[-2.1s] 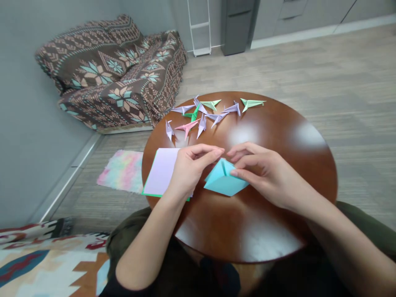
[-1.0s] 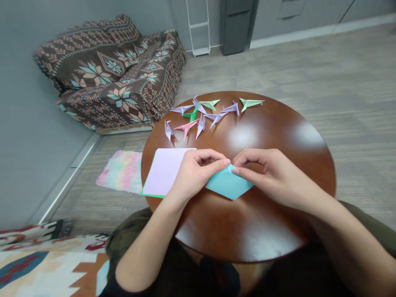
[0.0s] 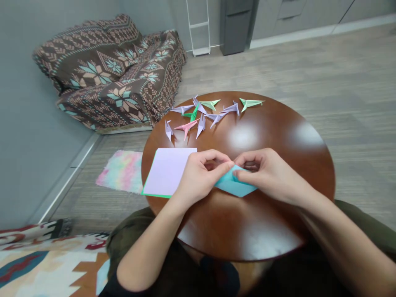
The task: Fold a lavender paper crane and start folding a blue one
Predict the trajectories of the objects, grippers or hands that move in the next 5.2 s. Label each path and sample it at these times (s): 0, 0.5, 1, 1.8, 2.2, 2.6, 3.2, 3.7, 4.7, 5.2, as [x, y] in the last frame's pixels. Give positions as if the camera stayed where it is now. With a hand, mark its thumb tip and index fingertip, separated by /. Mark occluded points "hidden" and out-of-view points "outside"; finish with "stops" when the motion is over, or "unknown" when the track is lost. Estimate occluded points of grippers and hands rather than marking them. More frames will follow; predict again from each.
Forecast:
light blue origami paper: [236, 181] [233, 178] [234, 176] [237, 185] [238, 186] [238, 188] [239, 179] [240, 181] [233, 169] [239, 173]
left hand: [238, 166]/[233, 168] [237, 163]/[231, 165] [235, 173]/[231, 171] [230, 170]/[227, 172] [235, 175]/[230, 175] [240, 178]/[231, 177] [243, 173]/[236, 169] [245, 176]/[235, 172] [235, 158]/[224, 161] [241, 164]/[229, 165]
right hand: [236, 179]/[235, 180] [234, 174]/[231, 174] [235, 176]/[234, 180] [241, 185]/[240, 189] [239, 183]/[240, 186] [240, 185]/[241, 189] [232, 176]/[241, 182] [231, 177]/[243, 184] [232, 181]/[231, 170] [240, 174]/[238, 172]

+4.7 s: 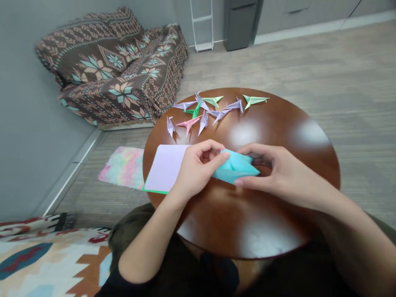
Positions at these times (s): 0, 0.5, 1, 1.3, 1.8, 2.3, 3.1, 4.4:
light blue origami paper: [235, 167] [241, 170] [246, 157] [247, 157] [249, 159] [239, 172] [238, 174] [235, 177]
left hand: [237, 155]/[226, 158] [243, 161]/[232, 163] [234, 153]/[230, 149] [233, 153]/[230, 147] [239, 162]/[230, 157] [243, 165]/[239, 165] [246, 167]/[237, 168] [246, 167]/[236, 161]
right hand: [235, 178]/[233, 167] [242, 171]/[240, 170] [238, 160]/[243, 137] [237, 161]/[241, 141] [236, 163]/[238, 146] [230, 178]/[226, 158] [227, 179]/[227, 165] [231, 185]/[226, 164]

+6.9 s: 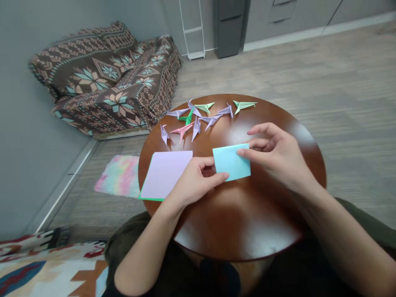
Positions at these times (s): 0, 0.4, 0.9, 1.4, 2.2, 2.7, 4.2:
light blue origami paper: [232, 162] [225, 165] [228, 166] [228, 169] [229, 167] [227, 169] [222, 157]
left hand: [233, 176]/[227, 175] [233, 175]/[227, 174] [232, 174]/[224, 176] [233, 177]/[227, 179] [233, 175]/[229, 175] [231, 175]/[228, 173] [222, 163]/[220, 161]
right hand: [234, 157]/[248, 138] [225, 163]/[228, 160] [232, 156]/[238, 159] [233, 157]/[238, 161] [235, 152]/[240, 158] [233, 167]/[237, 166] [237, 156]/[238, 156]

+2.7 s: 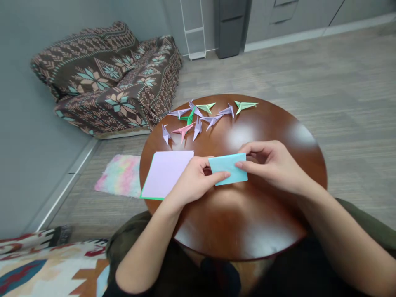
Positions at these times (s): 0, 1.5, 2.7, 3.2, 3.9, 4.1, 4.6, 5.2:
light blue origami paper: [228, 168] [224, 157] [230, 178] [228, 182] [239, 179] [236, 176] [232, 148] [226, 179]
left hand: [233, 174]/[230, 173] [224, 163]/[221, 161] [233, 169]/[230, 168] [227, 167]/[230, 172] [229, 167]/[225, 172] [227, 164]/[222, 170] [220, 154]/[213, 157] [235, 176]/[226, 171]
right hand: [235, 167]/[239, 165] [238, 156]/[240, 156] [231, 170]/[237, 179] [229, 173]/[236, 183] [232, 167]/[235, 173] [236, 161]/[239, 168] [235, 158]/[238, 153] [235, 184]/[237, 185]

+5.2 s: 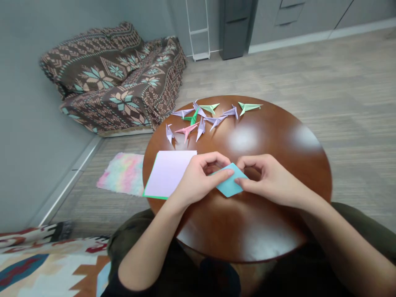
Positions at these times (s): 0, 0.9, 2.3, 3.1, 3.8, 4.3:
light blue origami paper: [230, 180] [233, 179] [230, 160] [226, 169] stops
left hand: [239, 177]/[230, 171] [240, 172]/[232, 176] [219, 152]/[215, 158] [229, 162]/[225, 167] [224, 157]/[228, 162] [232, 163]/[229, 161]
right hand: [239, 184]/[241, 185] [238, 182]/[241, 185] [241, 166]/[246, 153] [231, 172]/[244, 179] [227, 181]/[239, 184] [229, 171]/[235, 177]

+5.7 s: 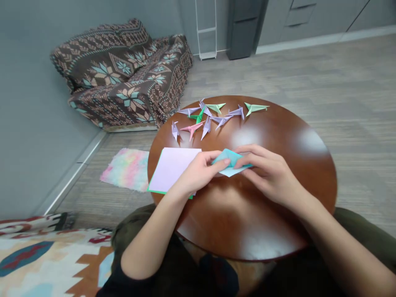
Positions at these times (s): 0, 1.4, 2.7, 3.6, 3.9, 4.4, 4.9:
light blue origami paper: [230, 163] [230, 157] [230, 159] [231, 161] [232, 171] [237, 175] [232, 169]
left hand: [237, 163]/[235, 167] [224, 152]/[216, 152] [228, 154]/[229, 156] [226, 163]/[227, 158] [232, 165]/[230, 165] [236, 171]/[233, 168] [232, 164]/[235, 158]
right hand: [243, 167]/[237, 172] [232, 168]/[235, 168] [236, 168]/[237, 152] [236, 166]/[238, 168] [245, 161]/[238, 166] [246, 159]/[242, 162] [245, 164]/[243, 168]

